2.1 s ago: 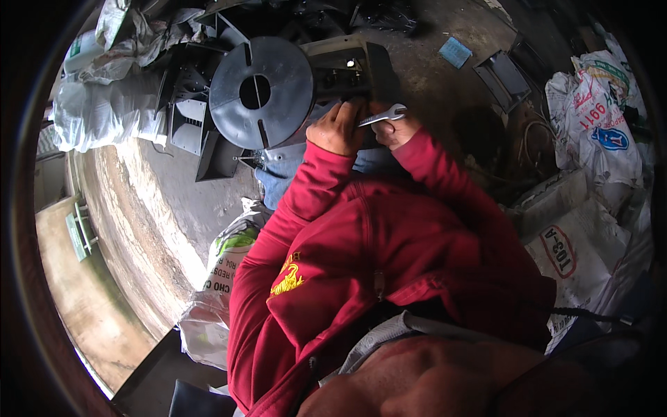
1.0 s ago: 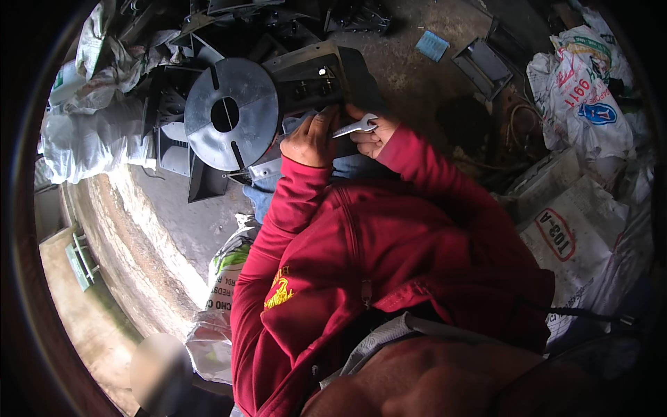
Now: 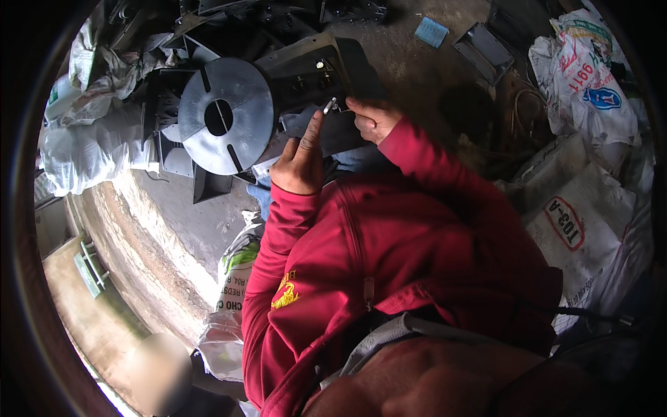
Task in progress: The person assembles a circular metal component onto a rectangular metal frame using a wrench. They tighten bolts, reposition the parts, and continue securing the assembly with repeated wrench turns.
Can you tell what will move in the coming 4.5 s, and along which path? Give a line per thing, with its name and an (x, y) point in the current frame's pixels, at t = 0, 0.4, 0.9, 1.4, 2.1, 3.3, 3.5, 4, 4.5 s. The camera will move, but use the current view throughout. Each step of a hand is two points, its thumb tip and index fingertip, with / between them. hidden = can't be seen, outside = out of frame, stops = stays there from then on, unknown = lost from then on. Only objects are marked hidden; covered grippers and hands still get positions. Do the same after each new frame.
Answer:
silver combination wrench: (327, 108) (332, 116) (348, 117) (343, 117) (345, 117) (352, 115) (351, 115) (354, 109) (347, 127)
left hand: (309, 144)/(317, 117) (308, 142)/(317, 116) (330, 117)/(330, 100) (328, 115)/(327, 103) (336, 111)/(329, 104) (335, 116)/(332, 104) (335, 115)/(331, 104) (338, 108)/(331, 103) (338, 122)/(332, 106)
right hand: (350, 97)/(360, 117) (348, 96)/(373, 121) (354, 104)/(350, 106) (351, 111)/(351, 105) (358, 101)/(350, 107) (360, 105)/(360, 108) (361, 102)/(359, 111) (355, 99)/(351, 104) (353, 98)/(352, 107)

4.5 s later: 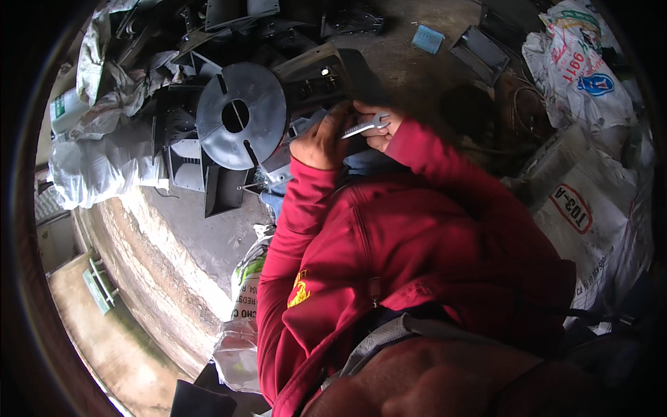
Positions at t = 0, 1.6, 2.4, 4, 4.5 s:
black metal frame assembly with slotted round disc: (290, 107) (283, 119) (317, 121) (286, 124) (289, 112)
silver combination wrench: (357, 129) (229, 177) hidden (288, 185) (322, 184)
small silver bolt: hidden hidden hidden (309, 178) (313, 130)
left hand: (349, 125)/(343, 111) (233, 175)/(233, 173) (281, 153)/(282, 157) (309, 186)/(312, 186) (321, 180)/(332, 171)
right hand: (361, 103)/(360, 112) (338, 131)/(324, 149) (352, 140)/(341, 148) (315, 181)/(304, 171) (320, 135)/(318, 125)

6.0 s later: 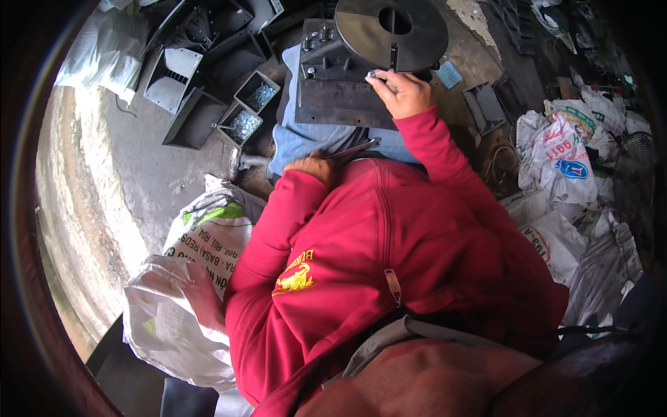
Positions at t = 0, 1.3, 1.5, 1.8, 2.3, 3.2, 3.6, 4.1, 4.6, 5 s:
black metal frame assembly with slotted round disc: (365, 60) (365, 55) (361, 55) (358, 53) (368, 57) (356, 53) stops
dark slim wrench: hidden (337, 86) (333, 84) (336, 84) (334, 81) (346, 74) (334, 79) (352, 76) (347, 68) (330, 67)
small silver bolt: (372, 74) hidden hidden (350, 81) (346, 71) stops
left hand: (330, 170)/(331, 164) (317, 112)/(332, 84) (323, 110)/(335, 81) (319, 107)/(337, 79) (318, 105)/(328, 77) (331, 101)/(344, 73) (333, 101)/(335, 71) (330, 97)/(345, 73) (327, 92)/(338, 65) (326, 95)/(329, 65)
right hand: (372, 83)/(378, 76) (362, 85)/(363, 77) (359, 84)/(361, 79) (359, 86)/(365, 75) (402, 101)/(414, 44) (393, 93)/(400, 45) stops

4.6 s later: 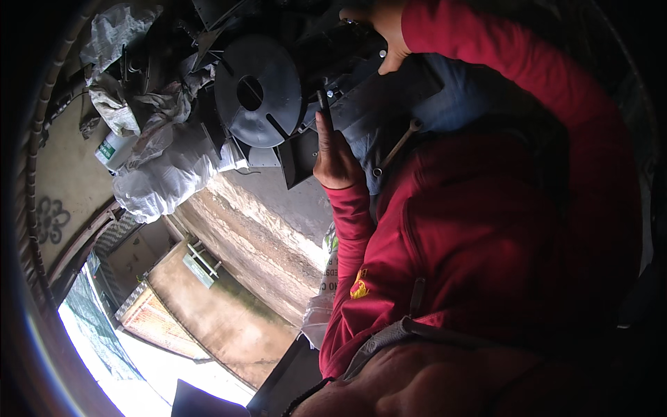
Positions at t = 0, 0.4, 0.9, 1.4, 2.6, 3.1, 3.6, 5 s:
dark slim wrench: (324, 106) (308, 129) (329, 102) (348, 111) (331, 124) (325, 104) (321, 129) (313, 116)
left hand: (332, 139)/(312, 120) (329, 148)/(303, 132) (332, 132)/(315, 112) (341, 136)/(337, 117) (327, 142)/(324, 126) (328, 133)/(318, 114) (330, 141)/(320, 126) (319, 137)/(308, 124)

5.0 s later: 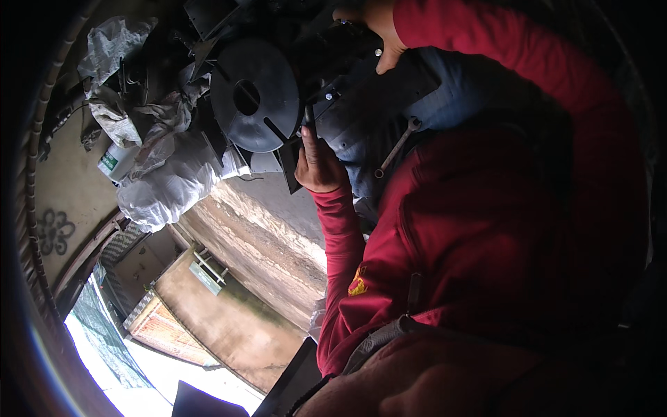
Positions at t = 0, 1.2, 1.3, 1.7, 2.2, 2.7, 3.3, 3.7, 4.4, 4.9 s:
dark slim wrench: (310, 121) (319, 116) (317, 120) (316, 124) (347, 122) (317, 107) (335, 99) (322, 104) (324, 110) (316, 129)
left hand: (317, 141)/(304, 129) (329, 144)/(310, 127) (330, 145)/(309, 126) (332, 149)/(305, 135) (336, 147)/(328, 128) (320, 134)/(310, 114) (331, 133)/(330, 110) (329, 133)/(315, 115) (330, 139)/(315, 119) (330, 145)/(311, 129)

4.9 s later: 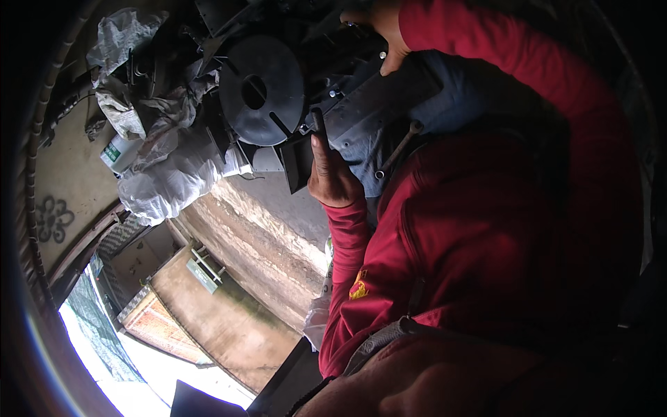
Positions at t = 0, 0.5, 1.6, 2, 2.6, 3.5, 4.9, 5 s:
black metal frame assembly with slotted round disc: (317, 74) (316, 71) (317, 83) (319, 92) (299, 84) (300, 88) stops
dark slim wrench: (319, 125) (324, 104) hidden hidden hidden hidden hidden hidden
left hand: (332, 141)/(314, 124) (328, 137)/(313, 112) (369, 164)/(367, 147) (236, 103)/(248, 89) (325, 71)/(328, 49) (335, 9)/outside (310, 48)/(309, 31) (312, 49)/(310, 31)
right hand: (391, 73)/(350, 16) (391, 70)/(348, 14) (349, 21)/(369, 28) (350, 38)/(368, 42) (366, 45)/(379, 54) outside (371, 44)/(373, 55) (371, 44)/(373, 55)

